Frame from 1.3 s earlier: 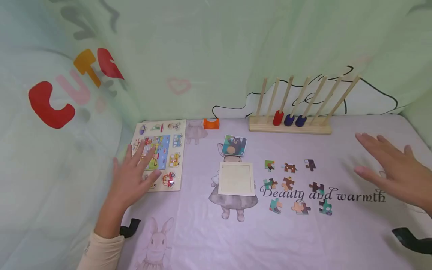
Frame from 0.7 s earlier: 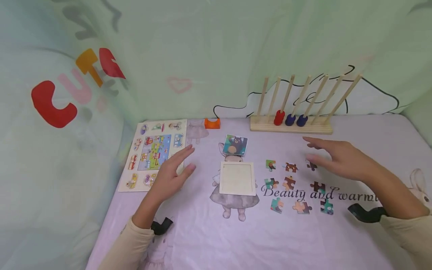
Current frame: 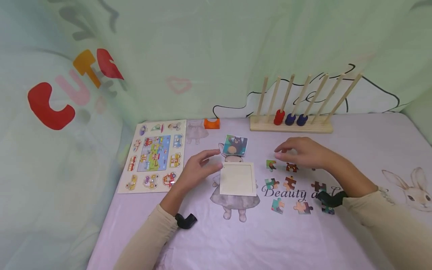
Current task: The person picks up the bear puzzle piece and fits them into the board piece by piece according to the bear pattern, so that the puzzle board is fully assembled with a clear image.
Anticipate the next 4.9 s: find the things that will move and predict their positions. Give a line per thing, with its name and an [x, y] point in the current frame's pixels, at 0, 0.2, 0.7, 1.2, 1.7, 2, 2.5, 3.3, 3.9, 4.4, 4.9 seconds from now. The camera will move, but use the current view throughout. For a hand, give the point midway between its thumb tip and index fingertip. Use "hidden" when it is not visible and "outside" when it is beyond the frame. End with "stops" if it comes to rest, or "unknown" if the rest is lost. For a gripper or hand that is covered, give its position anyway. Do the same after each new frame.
green corner jigsaw piece: [271, 164] [271, 164] [270, 164] [270, 164] [270, 162] [266, 160] [250, 163] [233, 170] [227, 168] stops
left hand: [231, 159] [233, 165] [234, 175] [234, 178] [235, 176] [235, 175] stops
right hand: [285, 155] [281, 159] [280, 163] [280, 164] [280, 163] [276, 159] [259, 161] [244, 167] [240, 167] [240, 167] [242, 172]

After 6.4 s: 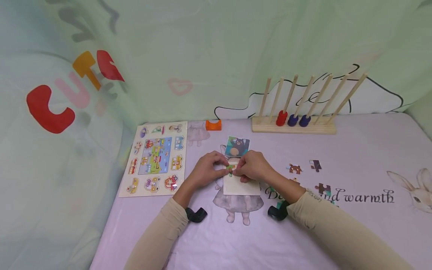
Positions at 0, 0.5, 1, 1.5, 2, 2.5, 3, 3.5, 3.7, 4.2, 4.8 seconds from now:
right hand: [246, 173] [246, 172] [246, 172] [250, 170] [271, 158] [294, 155] [305, 161] [306, 165] stops

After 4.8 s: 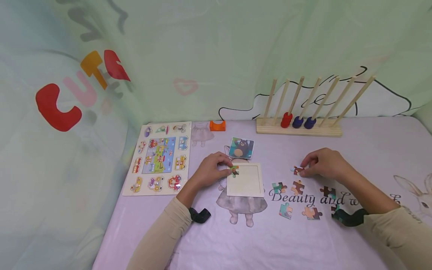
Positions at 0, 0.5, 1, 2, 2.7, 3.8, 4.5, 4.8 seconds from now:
brown bear-head jigsaw piece: [298, 171] [298, 170] [297, 169] [279, 168] [260, 169] [245, 169] stops
right hand: [310, 170] [310, 170] [311, 169] [289, 166] [271, 165] [260, 166] stops

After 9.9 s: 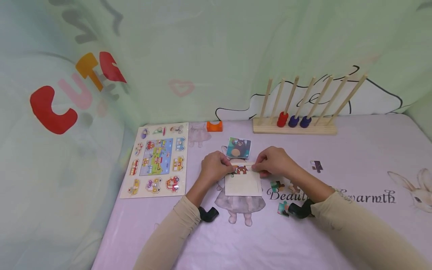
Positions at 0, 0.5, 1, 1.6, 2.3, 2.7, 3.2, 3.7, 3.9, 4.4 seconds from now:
right hand: [265, 168] [292, 159] [320, 158] [326, 162] [325, 164] [325, 164] [326, 164] [327, 164] [327, 163] [321, 164]

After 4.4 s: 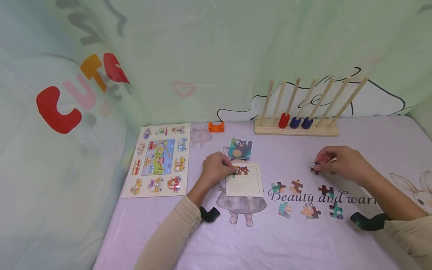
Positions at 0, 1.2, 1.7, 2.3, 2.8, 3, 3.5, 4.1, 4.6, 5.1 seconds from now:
dark purple corner jigsaw piece: [315, 167] [287, 165] [275, 166] [263, 167] [256, 169] [254, 169] stops
right hand: [323, 165] [295, 163] [285, 164] [274, 165] [268, 166] [266, 166] stops

